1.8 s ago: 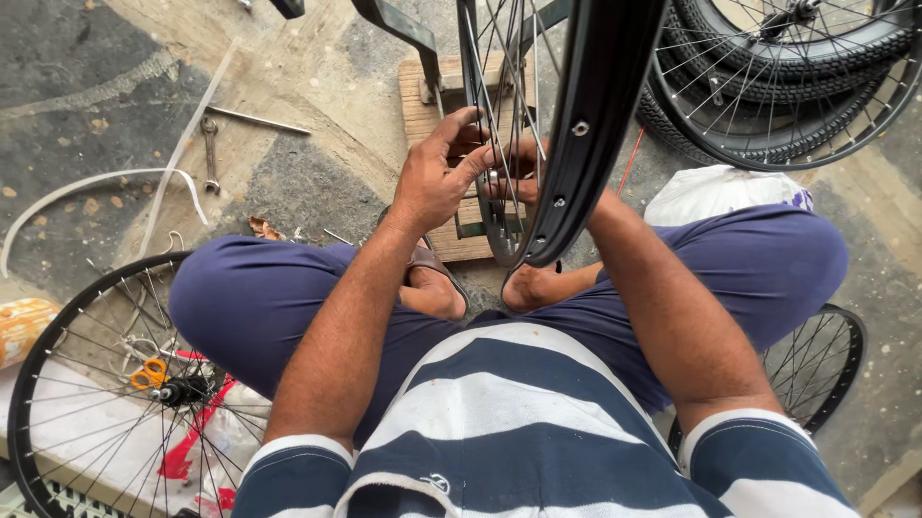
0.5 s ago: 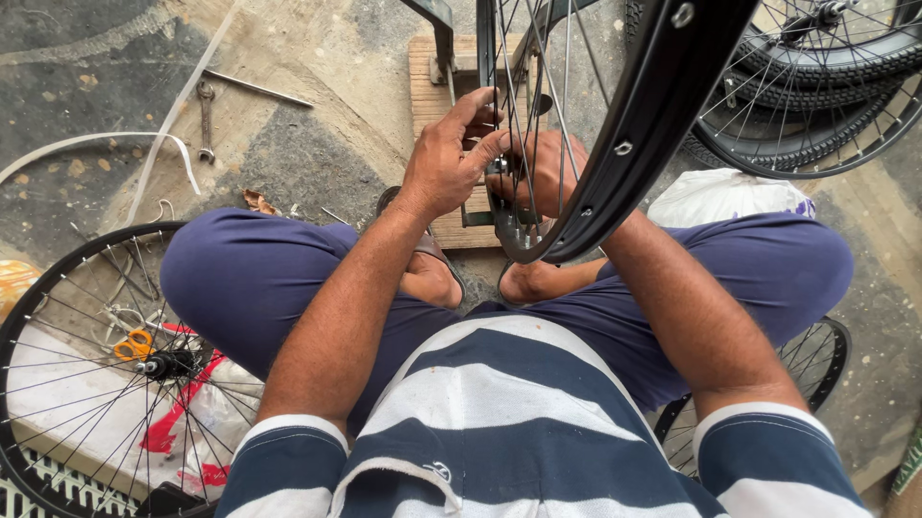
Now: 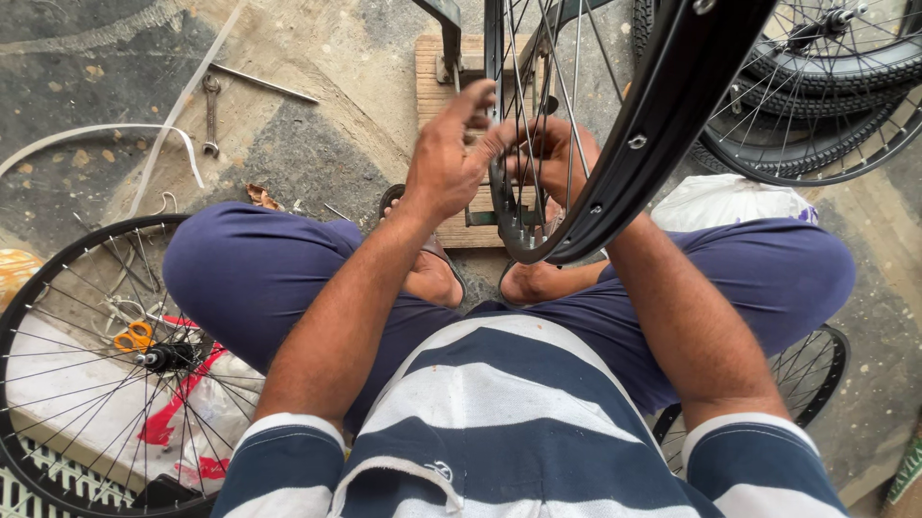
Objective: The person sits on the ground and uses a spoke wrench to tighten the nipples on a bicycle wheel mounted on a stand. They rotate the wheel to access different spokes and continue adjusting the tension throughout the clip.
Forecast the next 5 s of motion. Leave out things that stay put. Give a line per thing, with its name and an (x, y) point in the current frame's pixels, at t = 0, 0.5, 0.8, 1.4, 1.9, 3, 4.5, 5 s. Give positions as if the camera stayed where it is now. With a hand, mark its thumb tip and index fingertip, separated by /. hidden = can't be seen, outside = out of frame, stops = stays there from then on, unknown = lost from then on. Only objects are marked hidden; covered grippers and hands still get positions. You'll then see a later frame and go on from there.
black spoked bicycle wheel: (598, 101) (585, 107) (597, 108) (588, 109) (590, 107) (639, 62) (624, 43) (629, 42)
small round metal spoke wrench: (511, 155) (560, 160) (565, 158) (561, 159) (559, 157) (500, 170) (519, 163) (509, 181)
left hand: (511, 122)/(494, 86) (513, 263)/(510, 241) (497, 267)/(490, 236) (499, 266)/(492, 237) (495, 260)/(492, 232) (513, 141)/(497, 99) (494, 138)/(503, 127) (502, 163)/(509, 145)
right hand: (505, 162)/(511, 143) (565, 155)/(573, 140) (564, 153)/(576, 143) (559, 153)/(573, 145) (562, 151)/(577, 140) (502, 168)/(497, 155) (523, 172)/(511, 150) (512, 171)/(521, 167)

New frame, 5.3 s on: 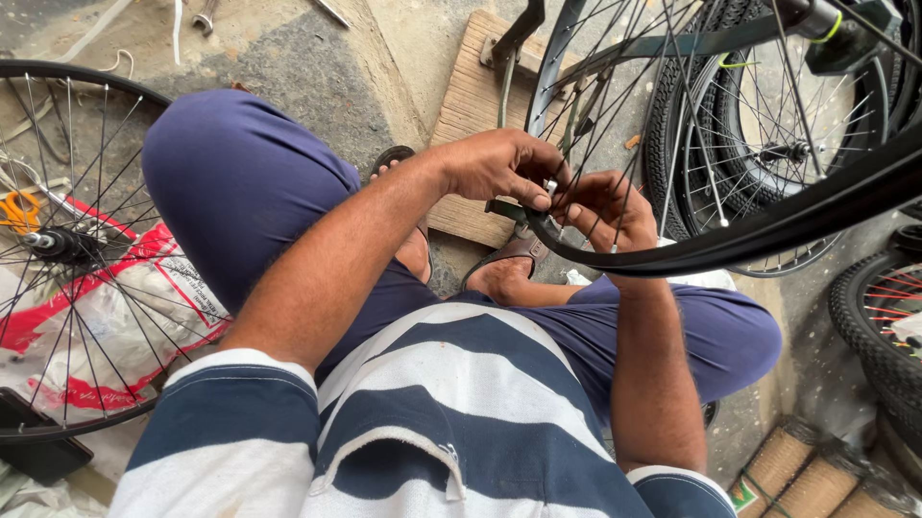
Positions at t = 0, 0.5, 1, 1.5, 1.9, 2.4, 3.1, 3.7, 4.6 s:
black spoked bicycle wheel: (728, 122) (701, 141) (662, 163) (740, 175) (693, 180) (692, 180) (690, 180) (733, 181) (681, 179)
small round metal spoke wrench: (550, 189) (540, 195) (538, 193) (567, 180) (581, 186) stops
left hand: (547, 207)/(567, 186) (536, 218)/(550, 179) (540, 188)/(547, 157) (655, 325)/(644, 283) (536, 276)/(544, 248) (540, 278)/(546, 250) (540, 279)/(546, 252) (628, 329)/(611, 270) (535, 276)/(535, 239)
right hand: (572, 207)/(576, 192) (564, 201)/(565, 189) (542, 202)/(552, 186) (575, 185)/(583, 180) (587, 187)/(596, 179) (585, 188)/(593, 181) (585, 189)/(591, 184) (586, 188)/(592, 183) (588, 185)/(595, 177)

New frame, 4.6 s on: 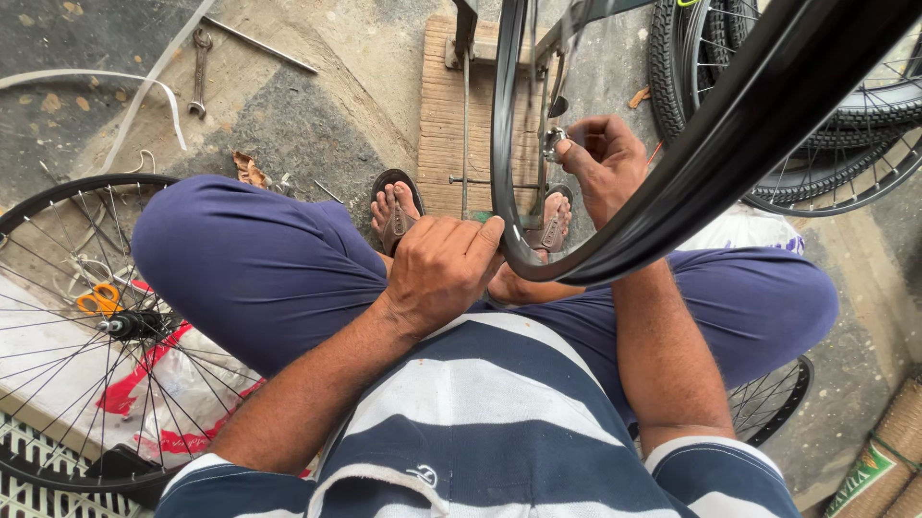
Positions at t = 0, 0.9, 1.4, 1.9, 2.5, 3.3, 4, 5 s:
black spoked bicycle wheel: (641, 115) (638, 115) (650, 106) (695, 22) (697, 15) (678, 15) (711, 12) (707, 38)
small round metal spoke wrench: (555, 142) (552, 142) (551, 145) (536, 147) (536, 153) (544, 174) (545, 151) (539, 154)
left hand: (509, 255)/(497, 218) (509, 266)/(503, 237) (513, 264)/(507, 230) (537, 105)/(522, 64) (542, 117)/(527, 62) (535, 137)/(545, 104) (530, 120)/(535, 113) (524, 111)/(522, 111)
right hand: (562, 143)/(571, 132) (558, 139)/(569, 130) (557, 145)/(567, 136) (547, 143)/(548, 122) (539, 146)/(537, 127) (558, 176)/(533, 166) (547, 156)/(533, 133) (538, 151)/(537, 133)

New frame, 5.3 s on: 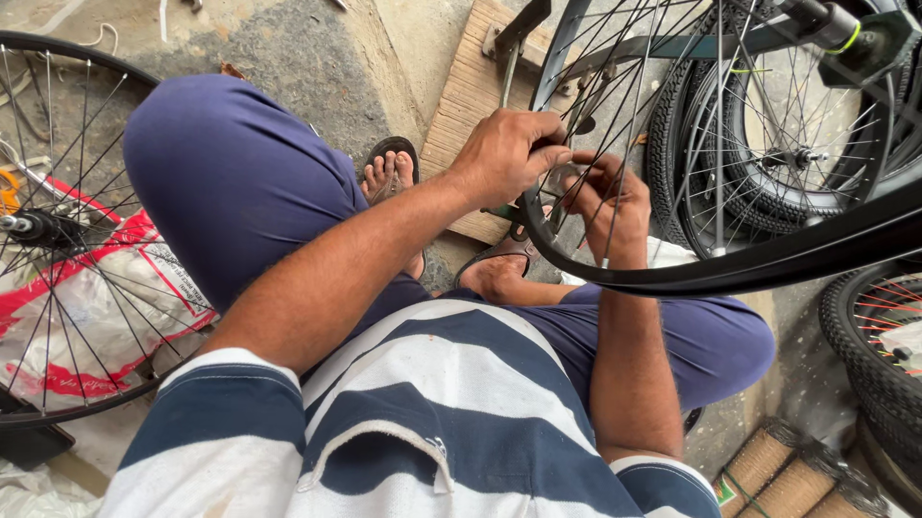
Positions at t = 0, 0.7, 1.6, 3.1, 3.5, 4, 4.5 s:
black spoked bicycle wheel: (728, 129) (730, 135) (719, 158) (680, 169) stops
small round metal spoke wrench: (563, 177) (545, 188) (602, 163) stops
left hand: (570, 154)/(552, 152) (565, 158)/(554, 150) (615, 310)/(596, 272) (534, 256)/(540, 230) (532, 259)/(540, 231) (535, 258)/(540, 234) (538, 273)/(546, 244)
right hand: (569, 177)/(572, 159) (543, 193)/(549, 169) (588, 172)/(605, 154) stops

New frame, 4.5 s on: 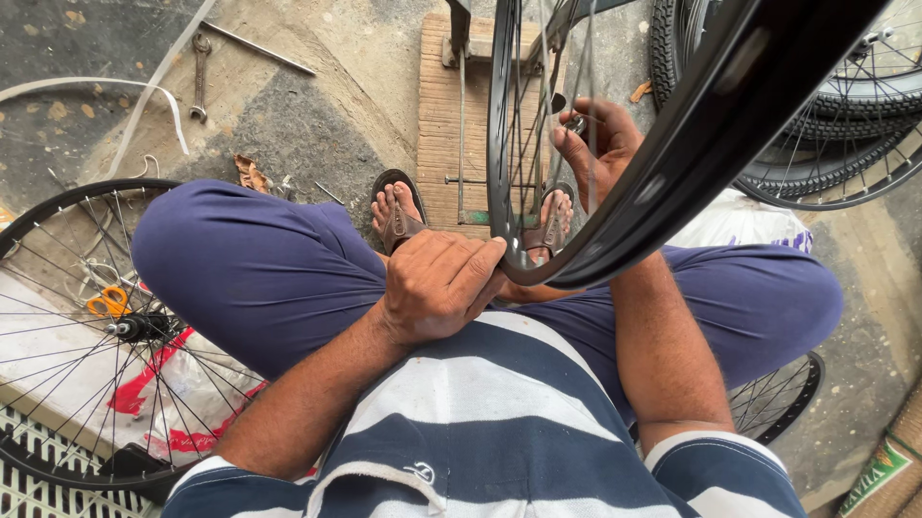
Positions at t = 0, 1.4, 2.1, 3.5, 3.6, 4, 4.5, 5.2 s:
black spoked bicycle wheel: (634, 115) (659, 55) (646, 90) (656, 89) (674, 82) (630, 94) outside outside
small round metal spoke wrench: (572, 124) (538, 152) (525, 153) (520, 165) (541, 129) (586, 108) hidden hidden
left hand: (507, 269)/(499, 240) (530, 131)/(534, 101) (525, 135)/(526, 108) (538, 129)/(545, 111) (584, 249)/(578, 204) (462, 223)/(460, 189) (449, 155)/(437, 151) (426, 138)/(419, 128)
right hand: (556, 136)/(576, 108) (514, 153)/(529, 134) (503, 162)/(504, 132) (515, 176)/(518, 157) (551, 129)/(533, 121) (574, 112)/(587, 98) (525, 174)/(529, 153) (523, 156)/(518, 168)

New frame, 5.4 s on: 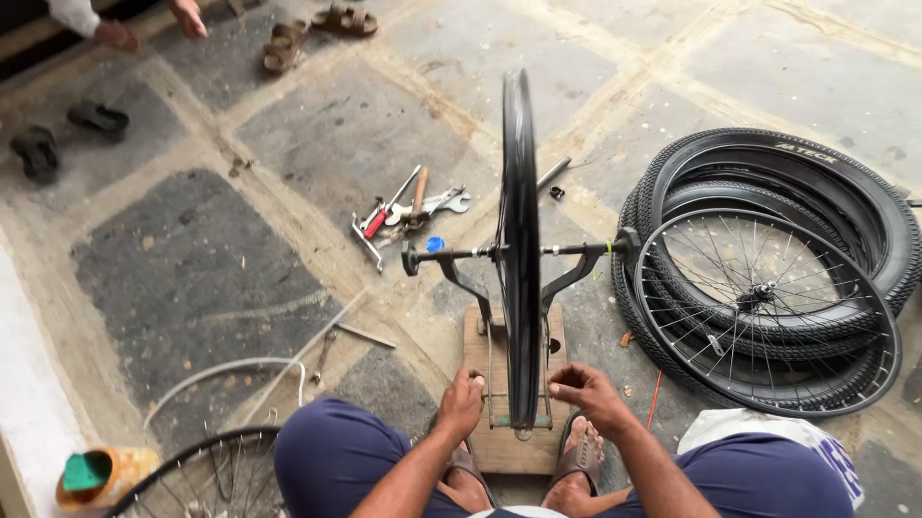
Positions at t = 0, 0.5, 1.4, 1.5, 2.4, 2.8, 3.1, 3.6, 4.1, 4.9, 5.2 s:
black spoked bicycle wheel: (517, 250) (517, 250) (504, 260) (506, 251) (488, 262) (463, 271) (488, 261) (519, 243) (513, 246) (503, 244) (515, 249)
left hand: (479, 381)/(476, 375) (483, 368)/(479, 370) (484, 226)/(501, 192) (486, 313)/(497, 264) (548, 411)/(487, 369) (523, 372)/(494, 343) (553, 389)/(545, 356) (466, 224)/(440, 224) (463, 226)/(433, 230) (460, 222)/(430, 223) (464, 227)/(436, 235)
right hand: (555, 386)/(553, 387) (553, 380)/(556, 390) (532, 256)/(533, 248) (537, 254)/(536, 246) (534, 253)/(543, 255) (558, 250)/(556, 229) (600, 215)/(608, 205) (627, 210)/(635, 225) (603, 214)/(621, 222) (582, 210)/(604, 210) (585, 231)/(601, 231)

